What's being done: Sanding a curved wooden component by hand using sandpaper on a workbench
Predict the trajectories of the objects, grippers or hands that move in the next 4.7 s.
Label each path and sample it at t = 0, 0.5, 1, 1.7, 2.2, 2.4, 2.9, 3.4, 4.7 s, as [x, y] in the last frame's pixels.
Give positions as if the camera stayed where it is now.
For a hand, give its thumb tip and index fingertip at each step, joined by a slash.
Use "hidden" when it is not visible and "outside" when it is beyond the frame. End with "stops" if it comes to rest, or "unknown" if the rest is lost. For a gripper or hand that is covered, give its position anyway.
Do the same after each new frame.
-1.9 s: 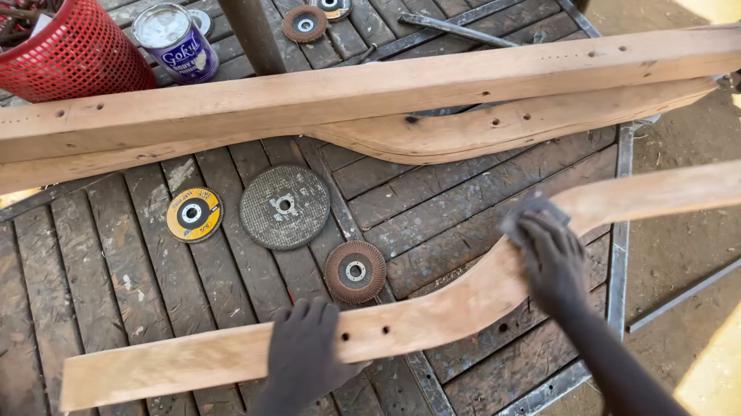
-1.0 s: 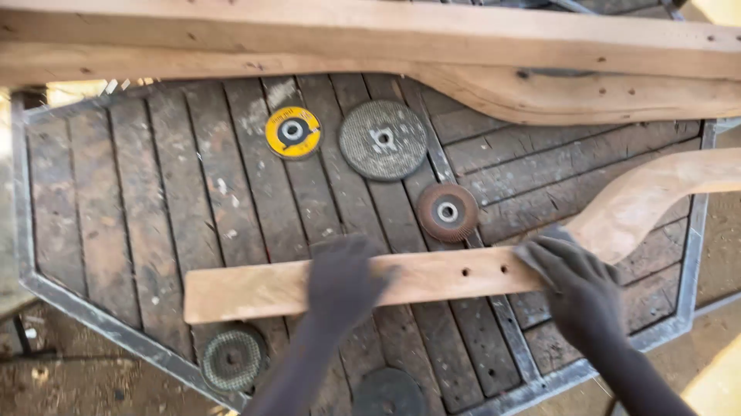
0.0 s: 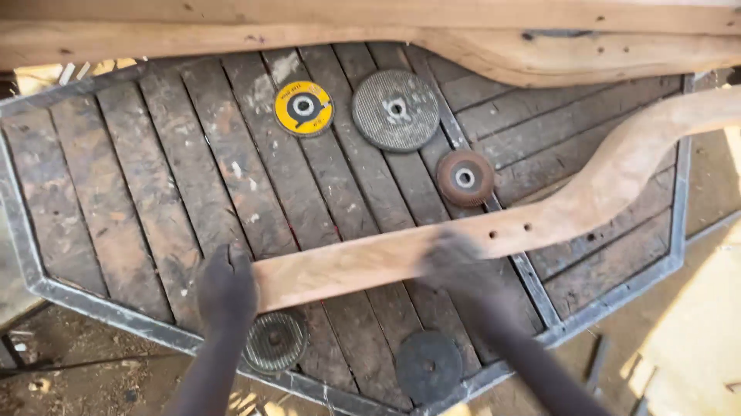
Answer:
long S-curved wooden piece: [608, 179] [606, 185] [594, 188] [557, 203] [556, 207] [563, 199] [560, 196] [576, 191] [645, 177]
gray sandpaper piece: [446, 254] [480, 234] [463, 241] [283, 297] [240, 301] [363, 267] [421, 244] [445, 256] [585, 212]
left hand: [234, 249]/[238, 264] [229, 250]/[239, 258] [211, 253]/[249, 267] [221, 273]/[236, 268] [157, 269]/[215, 271] [192, 267]/[218, 269] [197, 270]/[239, 262] [254, 285]/[257, 275] [505, 257]/[505, 212]
right hand: [448, 258]/[446, 236] [475, 255]/[462, 235] [456, 264]/[442, 247] [282, 338]/[253, 300] [216, 348]/[183, 330] [380, 292]/[338, 269] [387, 270]/[374, 254] [449, 279]/[422, 257] [563, 233]/[561, 210]

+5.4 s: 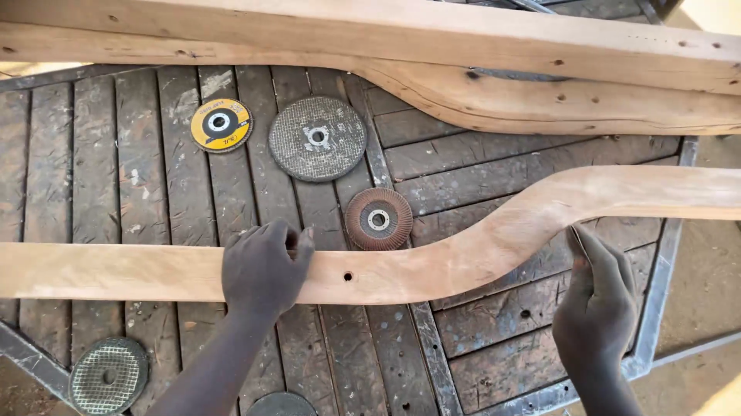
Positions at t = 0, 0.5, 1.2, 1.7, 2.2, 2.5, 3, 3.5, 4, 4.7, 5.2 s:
gray sandpaper piece: [578, 240] [415, 260] [399, 254] [464, 266] [489, 250] [474, 258] [434, 286] [418, 281] [450, 286] [415, 295] [471, 288]
right hand: [583, 257]/[578, 230] [399, 290]/[384, 275] [387, 282]/[366, 270] [454, 294]/[439, 252] [489, 265]/[457, 255] [478, 277]/[447, 258] [445, 303]/[406, 279] [402, 306]/[381, 292] [418, 308]/[416, 282] [400, 324]/[377, 298] [442, 310]/[440, 309]

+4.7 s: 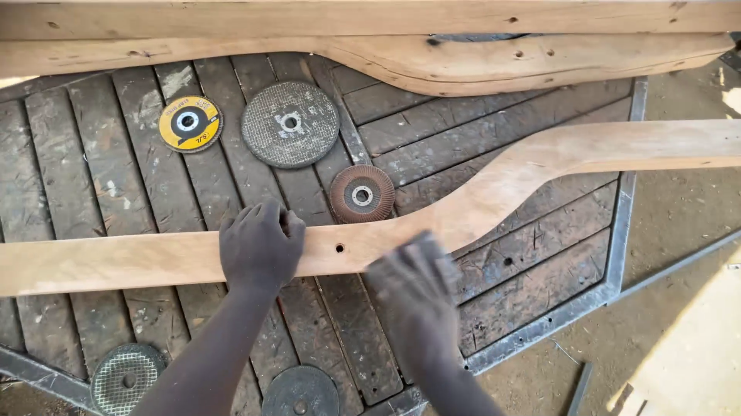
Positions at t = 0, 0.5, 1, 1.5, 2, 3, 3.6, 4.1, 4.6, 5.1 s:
long S-curved wooden piece: [475, 205] [480, 209] [468, 210] [470, 211] [467, 217] [480, 227] [480, 228] [478, 227] [486, 228] [485, 228]
gray sandpaper piece: [408, 261] [457, 248] [519, 198] [527, 163] [513, 176] [590, 183] [503, 215] [506, 230] [639, 205] [545, 223]
left hand: [288, 217]/[281, 226] [292, 218]/[280, 232] [288, 218]/[279, 228] [293, 219]/[283, 228] [296, 207]/[285, 212] [293, 179]/[282, 192] [428, 200]/[410, 213] stops
right hand: [397, 289]/[373, 269] [433, 271]/[432, 270] [497, 214]/[491, 189] [508, 177]/[499, 175] [523, 197]/[483, 193] [554, 193]/[560, 172] [479, 247]/[475, 215] [479, 263]/[475, 240] [636, 216]/[609, 203] [524, 238]/[514, 227]

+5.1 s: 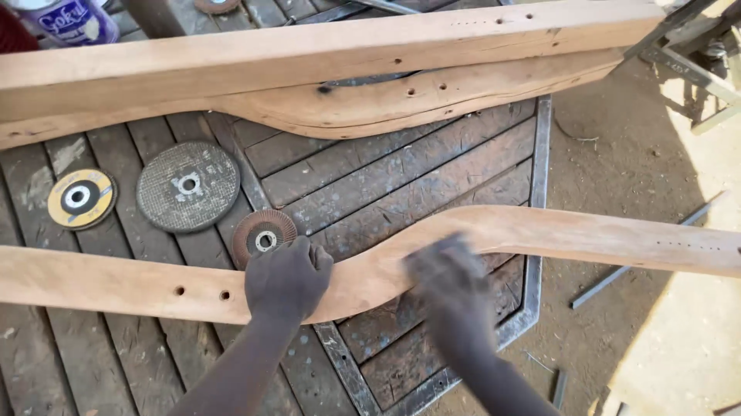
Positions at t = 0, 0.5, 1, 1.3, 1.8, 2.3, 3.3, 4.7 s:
long S-curved wooden piece: [380, 272] [381, 269] [383, 271] [383, 273] [377, 272] [375, 272] [379, 271] [361, 275]
gray sandpaper piece: [440, 259] [510, 228] [456, 243] [443, 248] [438, 251] [382, 242] [464, 241] [403, 253]
right hand: [422, 276]/[412, 266] [493, 243]/[493, 225] [444, 248]/[429, 249] [437, 273]/[425, 256] [436, 288]/[423, 269] [359, 279]/[354, 249] [472, 261]/[437, 254] [378, 288]/[373, 261]

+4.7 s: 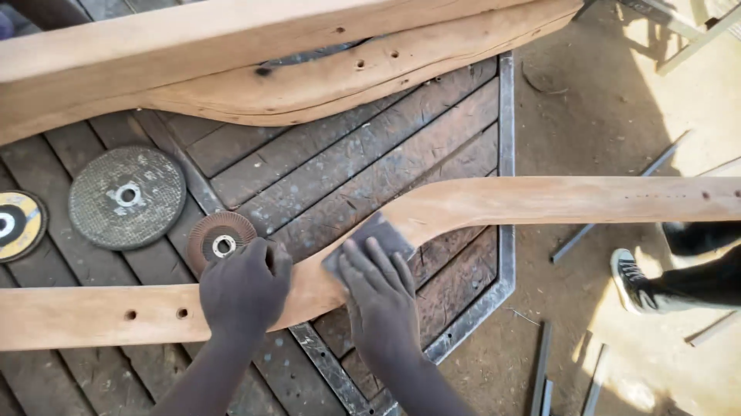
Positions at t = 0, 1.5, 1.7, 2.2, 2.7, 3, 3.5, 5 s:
long S-curved wooden piece: [330, 272] [210, 306] [221, 292] [216, 293] [208, 288] [207, 287] [205, 290] [196, 301]
gray sandpaper piece: [368, 246] [342, 257] [322, 266] [430, 251] [471, 247] [335, 228] [332, 230] [373, 275]
left hand: [279, 249]/[268, 268] [183, 336]/[179, 283] [203, 287]/[177, 281] [235, 254]/[222, 265] [220, 239]/[224, 249] [213, 243]/[216, 256] [216, 243]/[216, 254] [213, 249]/[210, 263]
right hand: [345, 287]/[337, 259] [302, 269]/[307, 232] [281, 287]/[286, 251] [402, 268]/[409, 229] [454, 248]/[449, 226] [314, 250]/[299, 223] [307, 239]/[293, 231] [338, 309]/[333, 276]

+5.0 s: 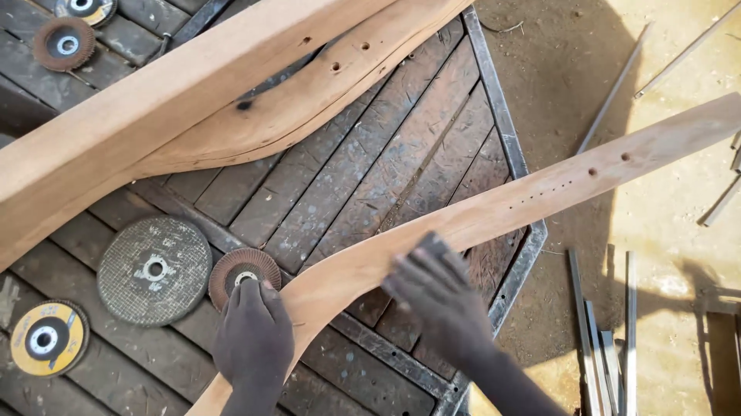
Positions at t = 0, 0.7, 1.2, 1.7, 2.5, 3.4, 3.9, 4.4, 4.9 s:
long S-curved wooden piece: [266, 341] [273, 330] [276, 327] [273, 324] [269, 329] [294, 310] [329, 280] [268, 312] [230, 343]
gray sandpaper piece: [421, 261] [455, 255] [498, 223] [458, 237] [527, 193] [599, 180] [679, 140] [633, 188] [613, 195]
left hand: [263, 287]/[263, 301] [271, 287]/[266, 297] [274, 286]/[269, 295] [271, 286]/[267, 295] [272, 285]/[269, 295] [320, 277]/[294, 275] [495, 246]/[473, 199] [365, 233]/[345, 253] [366, 236]/[352, 251]
right hand: [399, 304]/[386, 275] [425, 283]/[426, 252] [502, 242]/[463, 235] [442, 265]/[424, 238] [536, 214]/[500, 186] [565, 192]/[570, 165] [657, 151]/[653, 131] [603, 212]/[604, 185] [587, 221]/[587, 190]

